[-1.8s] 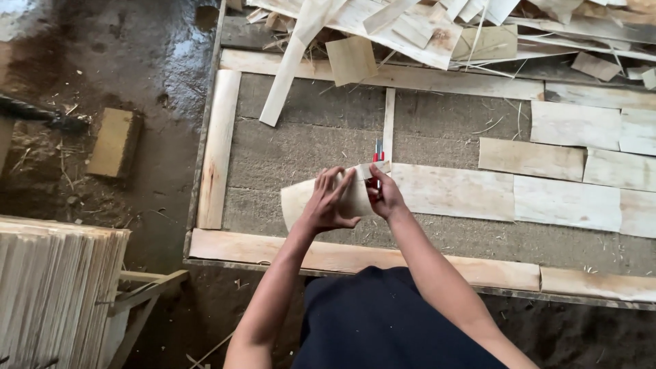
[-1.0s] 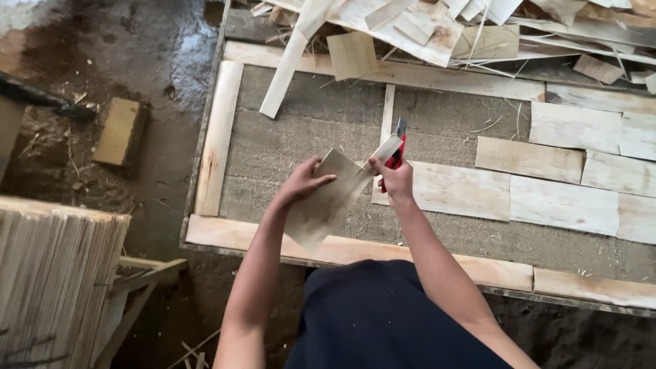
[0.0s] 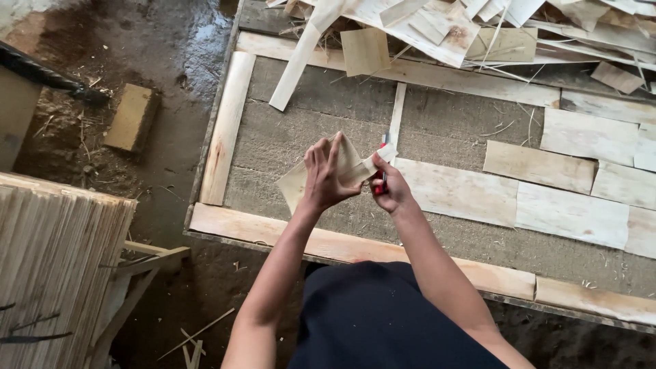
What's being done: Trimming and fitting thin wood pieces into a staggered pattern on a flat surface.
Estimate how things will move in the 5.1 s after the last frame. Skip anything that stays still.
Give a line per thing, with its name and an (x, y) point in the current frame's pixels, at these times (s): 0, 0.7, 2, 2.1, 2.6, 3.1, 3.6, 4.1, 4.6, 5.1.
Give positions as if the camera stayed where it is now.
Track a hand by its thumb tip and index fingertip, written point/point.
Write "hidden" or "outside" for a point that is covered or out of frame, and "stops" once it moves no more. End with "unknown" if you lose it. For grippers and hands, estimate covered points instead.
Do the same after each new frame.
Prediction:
red utility knife: (382, 170) (389, 152) (316, 162) (318, 163) (318, 165) (334, 179) (397, 165) (379, 162) (374, 164) (434, 57)
tan rectangular veneer piece: (319, 179) (282, 174) (275, 175) stops
short narrow veneer offcut: (376, 161) (341, 152) (324, 145) (324, 145) (324, 145) (324, 145) (343, 155) (352, 158) (355, 160) hidden
left hand: (358, 186)/(339, 134) (322, 178)/(307, 134) (312, 173)/(295, 139) (311, 171)/(295, 139) (310, 167)/(294, 138) (315, 172)/(298, 135) (336, 168)/(334, 163) (347, 170)/(343, 162) (347, 179)/(349, 167) (304, 177)/(298, 154)
right hand: (375, 155)/(370, 159) (384, 146)/(377, 157) (310, 170)/(322, 171) (310, 173)/(323, 172) (313, 177)/(325, 178) (328, 192)/(338, 193) (388, 174)/(390, 179) (370, 174)/(378, 172) (360, 167)/(367, 172) (433, 38)/(422, 53)

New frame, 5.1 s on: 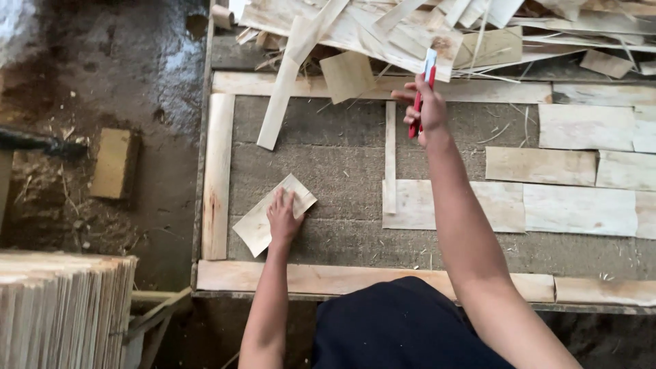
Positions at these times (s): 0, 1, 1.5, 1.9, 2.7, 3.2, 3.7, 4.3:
red utility knife: (422, 92) (549, 243) outside outside outside outside outside outside
tan rectangular veneer piece: (275, 214) (479, 221) (571, 244) (592, 252) (630, 254) stops
long orange-tinted veneer strip: (606, 292) (606, 292) (606, 292) (606, 292) (606, 292) (606, 292) (606, 292) (618, 287)
left hand: (304, 216)/(293, 193) (444, 216)/(434, 202) (531, 252)/(522, 234) (554, 257)/(546, 249) (595, 265)/(586, 248) (598, 265)/(591, 248) (600, 266)/(592, 250) (573, 285)/(576, 270)
right hand: (418, 75)/(409, 88) (527, 240)/(538, 248) (640, 256)/(639, 255) outside/(652, 263) outside outside outside outside

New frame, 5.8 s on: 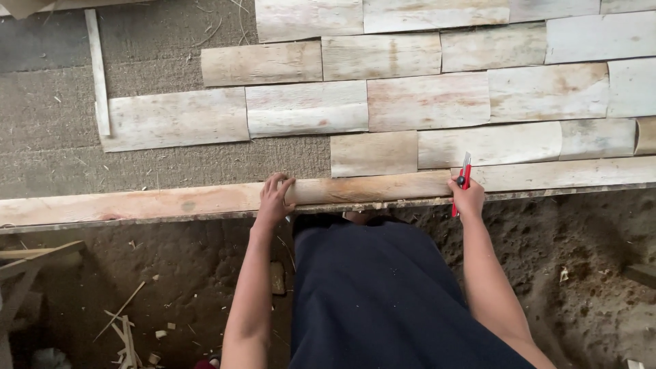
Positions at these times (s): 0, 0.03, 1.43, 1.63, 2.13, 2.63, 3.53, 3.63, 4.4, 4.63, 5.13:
red utility knife: (462, 181) (462, 181) (427, 144) (427, 143) (428, 145) (428, 144) (438, 137) stops
left hand: (294, 208)/(295, 180) (295, 208)/(295, 180) (339, 179)/(339, 153) (340, 180)/(340, 153) (339, 179)/(339, 153) (339, 180)/(339, 153) (327, 164)/(326, 151) (329, 169)/(326, 153) stops
right hand: (448, 182)/(452, 178) (449, 182)/(452, 178) (415, 149)/(417, 146) (415, 149)/(417, 146) (415, 150)/(417, 146) (416, 150)/(418, 146) (425, 147)/(429, 140) (425, 150)/(432, 138) (421, 151)/(430, 138) (422, 152)/(431, 139) (420, 151)/(434, 134)

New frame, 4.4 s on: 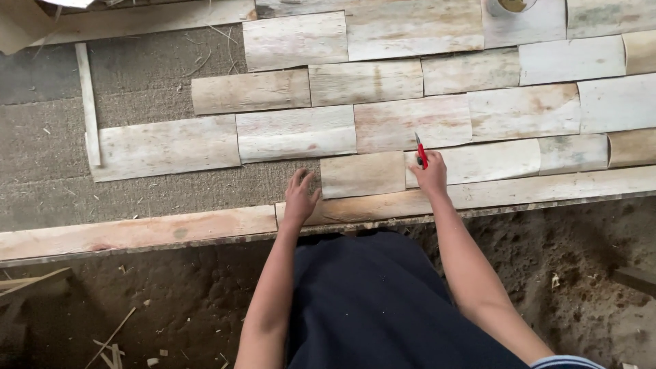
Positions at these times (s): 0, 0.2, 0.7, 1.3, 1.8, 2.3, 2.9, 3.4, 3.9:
right hand: (408, 169)/(416, 157) (408, 170)/(417, 157) (407, 169)/(419, 153) (407, 168)/(420, 152) (405, 169)/(419, 151) (404, 170)/(418, 151) (406, 170)/(418, 153) (401, 167)/(404, 168) (402, 168)/(406, 167)

